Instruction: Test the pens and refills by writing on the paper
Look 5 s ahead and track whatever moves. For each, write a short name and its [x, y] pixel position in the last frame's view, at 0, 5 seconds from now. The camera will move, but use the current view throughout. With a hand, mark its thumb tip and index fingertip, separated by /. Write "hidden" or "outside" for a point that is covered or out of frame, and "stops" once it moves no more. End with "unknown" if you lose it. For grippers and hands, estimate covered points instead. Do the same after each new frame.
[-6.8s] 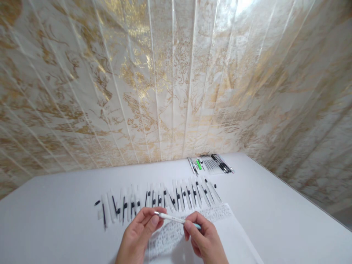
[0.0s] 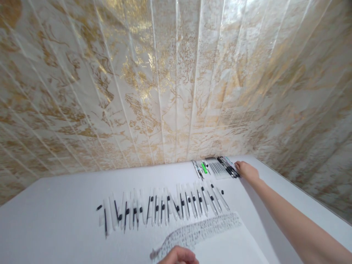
white pen with light blue end: [237, 169] [249, 175]
right hand: [234, 168]/[236, 166] [177, 157]/[176, 156]

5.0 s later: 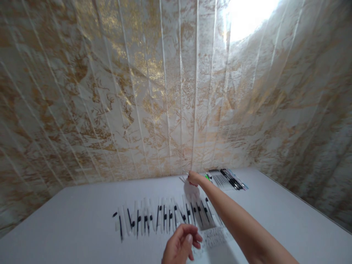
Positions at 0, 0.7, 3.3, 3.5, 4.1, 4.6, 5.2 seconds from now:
white pen with grey end: [190, 178] [204, 234] [197, 258] [193, 261] [200, 219] [204, 216] [202, 221]
left hand: [192, 228]/[194, 227] [200, 242]/[197, 253] [190, 234]/[192, 229] [186, 237]/[190, 234] [176, 216]/[174, 221] [177, 213]/[174, 214] [178, 221]/[175, 218]
right hand: [182, 168]/[181, 168] [204, 209]/[202, 221] [196, 220]/[193, 235] [193, 226]/[186, 236] [206, 209]/[196, 214] [200, 213]/[200, 215] [200, 208]/[196, 225]

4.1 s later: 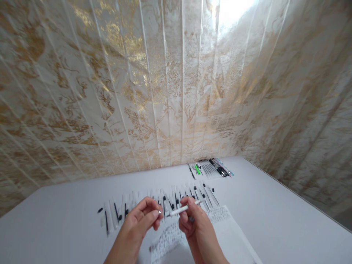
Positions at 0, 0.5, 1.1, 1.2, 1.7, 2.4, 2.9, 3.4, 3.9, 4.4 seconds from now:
white pen with grey end: [184, 208] [189, 205] [187, 210] [183, 206] [179, 200] [188, 206] [206, 217] [211, 233] stops
translucent pen cap: hidden hidden hidden hidden hidden hidden [181, 242] [171, 237] stops
left hand: [160, 208]/[158, 213] [160, 205]/[159, 206] [162, 213]/[160, 210] [160, 211]/[158, 207] [157, 208]/[155, 205] [167, 214]/[164, 213] [190, 249]/[189, 233] [177, 234]/[178, 235] [176, 236]/[178, 236] [175, 234]/[177, 233]
right hand: [190, 198]/[181, 204] [184, 203]/[185, 205] [185, 198]/[181, 214] [186, 198]/[183, 197] [185, 200]/[187, 200] [184, 199]/[184, 209] [181, 209]/[177, 219] [194, 238]/[197, 244] stops

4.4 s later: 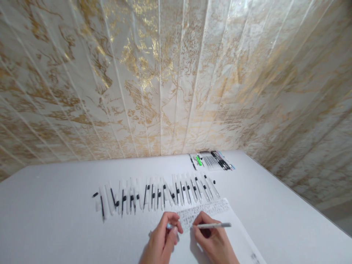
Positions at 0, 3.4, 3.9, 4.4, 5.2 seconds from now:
white pen barrel: hidden hidden [187, 159] [214, 160] [224, 158]
black pen refill: [193, 162] [193, 162] [189, 161] [222, 173] [236, 165]
right hand: [194, 228]/[197, 235] [188, 162]/[190, 159] [184, 160]/[185, 159] [212, 173]/[212, 171] [221, 169]/[215, 170]

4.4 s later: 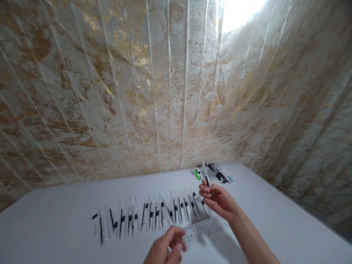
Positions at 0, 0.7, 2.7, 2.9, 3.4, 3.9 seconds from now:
white pen barrel: [206, 175] [214, 173] [187, 204] [180, 213] [148, 208] [145, 206]
black pen refill: [210, 187] [218, 181] [191, 209] [184, 220] [175, 234] [171, 242]
right hand: [205, 188]/[206, 186] [212, 184]/[208, 185] [185, 215]/[187, 220] [176, 223]/[183, 226] [171, 255]/[171, 251] [166, 262]/[167, 260]

